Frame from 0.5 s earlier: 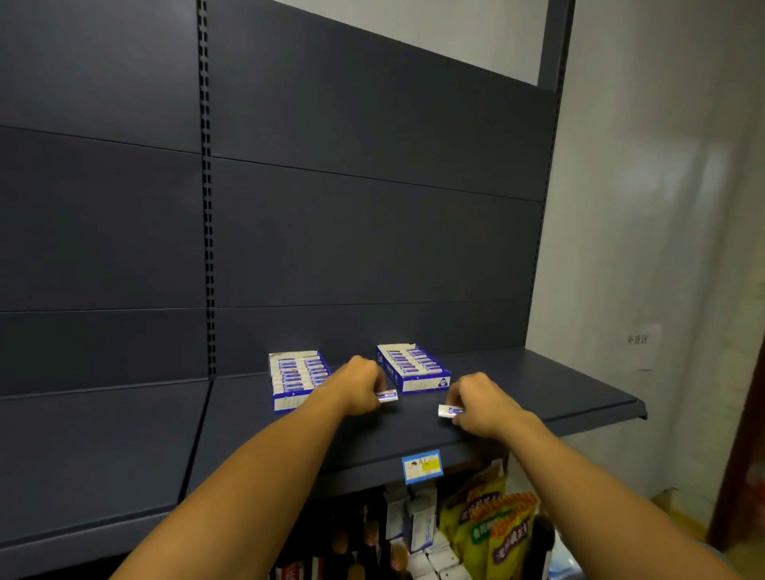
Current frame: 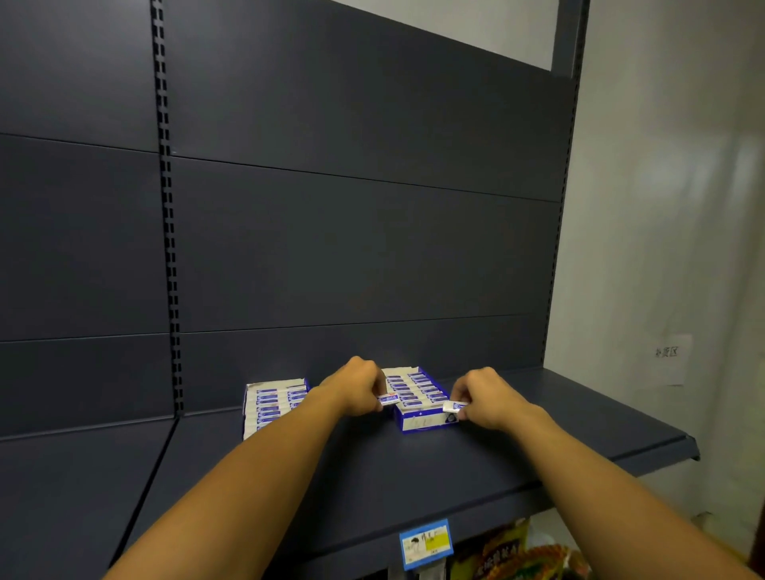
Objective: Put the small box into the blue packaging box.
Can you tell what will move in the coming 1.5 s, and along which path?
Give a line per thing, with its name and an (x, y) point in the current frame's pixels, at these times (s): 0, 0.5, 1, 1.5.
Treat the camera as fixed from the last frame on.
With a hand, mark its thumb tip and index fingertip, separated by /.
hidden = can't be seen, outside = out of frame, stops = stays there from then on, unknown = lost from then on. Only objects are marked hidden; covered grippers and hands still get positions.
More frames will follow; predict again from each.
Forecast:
small white and blue box: (388, 399) (412, 396) (417, 406) hidden
small white and blue box: (454, 407) (453, 390) (444, 390) (439, 397)
left hand: (380, 404)/(383, 393) (404, 398)/(405, 385) (408, 405)/(410, 398) (409, 405)/(410, 397)
right hand: (453, 415)/(451, 403) (456, 395)/(452, 387) (452, 397)/(444, 387) (446, 402)/(439, 392)

